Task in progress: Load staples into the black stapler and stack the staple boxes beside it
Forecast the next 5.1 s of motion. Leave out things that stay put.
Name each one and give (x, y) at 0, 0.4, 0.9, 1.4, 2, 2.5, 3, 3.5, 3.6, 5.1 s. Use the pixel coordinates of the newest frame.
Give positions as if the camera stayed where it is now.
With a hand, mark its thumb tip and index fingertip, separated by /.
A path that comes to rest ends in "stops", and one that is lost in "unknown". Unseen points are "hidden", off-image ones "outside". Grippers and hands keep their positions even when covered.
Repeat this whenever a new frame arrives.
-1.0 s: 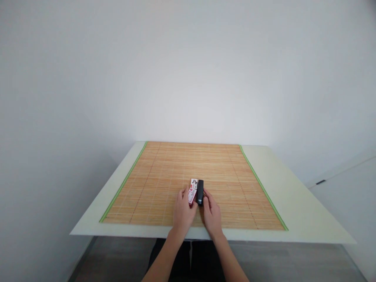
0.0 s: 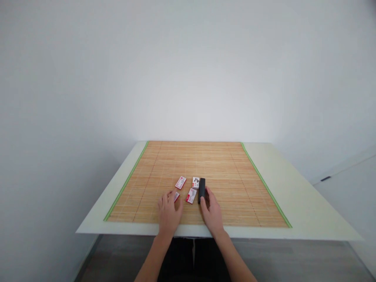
black stapler: (201, 190) (207, 192) (209, 197) (197, 192) (207, 192) stops
red and white staple box with a grey picture: (192, 196) (197, 204) (198, 204) (197, 205) (194, 206) (202, 207) (205, 207) (200, 207) (197, 207) (203, 207)
left hand: (181, 200)/(179, 190) (197, 207)/(200, 199) (194, 197)/(197, 192) (196, 205)/(197, 195) (195, 208)/(195, 199) (199, 213)/(202, 205) (197, 213)/(198, 205) (194, 204)/(192, 195) (194, 203)/(193, 195) (192, 215)/(196, 203)
right hand: (203, 198)/(206, 187) (211, 200)/(212, 192) (216, 203)/(213, 195) (198, 195)/(193, 189) (233, 193)/(239, 188) (211, 207)/(208, 209) (211, 214)/(210, 202) (202, 198)/(201, 193) (197, 194)/(197, 193) (213, 207)/(211, 205)

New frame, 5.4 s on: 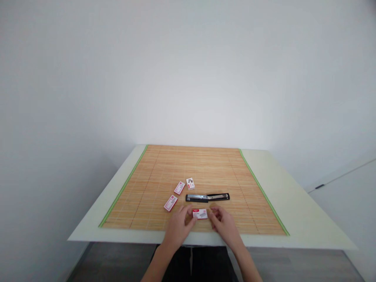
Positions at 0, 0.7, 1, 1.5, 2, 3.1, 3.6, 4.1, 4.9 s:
black stapler: (206, 198) (199, 196) (196, 195) (215, 204) stops
red and white staple box with a grey picture: (200, 214) (201, 214) (201, 214) (193, 215) (180, 202) (167, 198) (165, 201) stops
red and white staple box: (179, 188) (179, 188) (179, 188) (179, 188) (180, 186) (163, 185) (162, 182) (155, 184) (158, 185)
left hand: (194, 217)/(194, 206) (193, 211)/(193, 201) (192, 212)/(193, 201) (194, 219)/(197, 204) (183, 200)/(185, 186) (170, 195)/(170, 186) (163, 182)/(159, 177) (154, 182)/(154, 182) (191, 186)/(192, 179)
right hand: (211, 212)/(212, 210) (202, 195)/(203, 189) (192, 199)/(191, 193) (215, 203)/(214, 196) (216, 204)/(216, 198) stops

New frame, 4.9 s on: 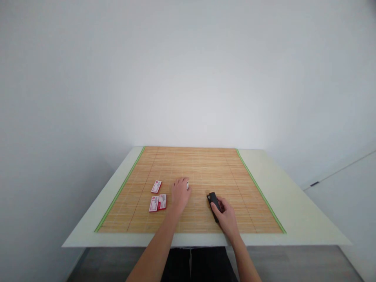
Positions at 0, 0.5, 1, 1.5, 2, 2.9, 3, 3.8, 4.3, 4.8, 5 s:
black stapler: (214, 205) (209, 205) (175, 203) (162, 199) stops
small white box with a black picture: (187, 185) (163, 187) (163, 188) (159, 186) stops
left hand: (190, 186)/(190, 179) (165, 187)/(163, 180) (156, 191)/(157, 184) (153, 193)/(152, 186) (154, 194)/(153, 187) (177, 201)/(181, 191) (189, 204)/(194, 195) (192, 202)/(193, 190) stops
right hand: (214, 203)/(215, 199) (209, 207)/(210, 199) (173, 218)/(176, 202) (158, 213)/(164, 195) (159, 213)/(165, 196) (199, 205)/(199, 192) stops

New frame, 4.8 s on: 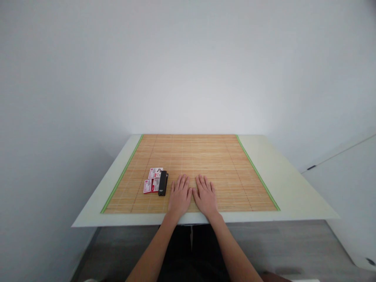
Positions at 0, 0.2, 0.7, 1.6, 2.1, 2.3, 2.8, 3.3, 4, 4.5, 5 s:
black stapler: (163, 183) (163, 183) (163, 183) (163, 183) (163, 183) (163, 182) (188, 173) (193, 176) (202, 175) stops
red and white staple box with a grey picture: (156, 185) (156, 185) (156, 185) (156, 185) (156, 185) (156, 185) (156, 185) (156, 185) (156, 185) (156, 184) (183, 191)
left hand: (191, 189)/(191, 178) (191, 189)/(191, 178) (191, 189)/(191, 178) (191, 189)/(191, 177) (196, 196)/(196, 181) (196, 197)/(197, 183) (197, 199)/(203, 191) (191, 191)/(192, 180) (192, 190)/(191, 179) (164, 188)/(159, 180) (179, 197)/(184, 191)

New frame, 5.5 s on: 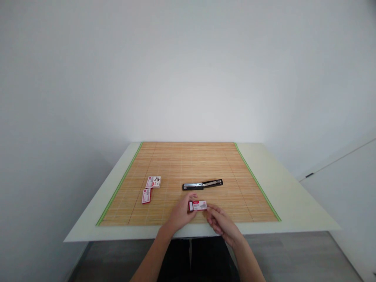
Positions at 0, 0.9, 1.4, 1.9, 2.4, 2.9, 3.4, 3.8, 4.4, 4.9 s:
black stapler: (201, 186) (201, 186) (201, 186) (201, 186) (201, 186) (203, 192) (201, 193) (203, 193) (204, 193) (191, 193)
left hand: (196, 211)/(197, 195) (187, 211)/(189, 203) (188, 211)/(189, 203) (190, 211)/(191, 203) (189, 198)/(187, 191) (194, 197)/(192, 191) stops
right hand: (209, 207)/(206, 209) (197, 205)/(194, 207) (202, 202)/(202, 203) (209, 211)/(205, 201) (203, 206)/(200, 199) (199, 195)/(197, 193) (195, 195)/(193, 193) (197, 197)/(196, 196) (224, 188)/(222, 183) (190, 197)/(188, 191)

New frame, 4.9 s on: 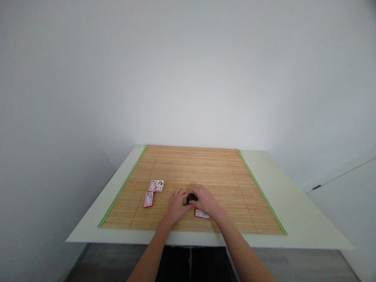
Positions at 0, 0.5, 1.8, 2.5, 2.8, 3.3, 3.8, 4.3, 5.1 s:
black stapler: (193, 198) (213, 196) (204, 202) stops
red and white staple box with a grey picture: (201, 213) (201, 213) (197, 207) (196, 207) (196, 207) hidden hidden hidden hidden
red and white staple box: (149, 200) (149, 200) (149, 200) (149, 200) (149, 200) (149, 200) (149, 200) (149, 200) (197, 207)
red and white staple box: (153, 186) (153, 186) (153, 186) (153, 186) (152, 185) (194, 206) (198, 208) (197, 208) hidden
left hand: (195, 205)/(193, 198) (195, 202)/(196, 193) (193, 211)/(188, 196) (153, 193)/(148, 183) (155, 187)/(154, 178) (199, 213)/(199, 198) (199, 218)/(204, 201) (168, 211)/(170, 191) (199, 218)/(201, 201)
right hand: (192, 203)/(190, 196) (212, 196)/(212, 190) (207, 203)/(205, 198) (209, 202)/(205, 199) (208, 202)/(205, 199) stops

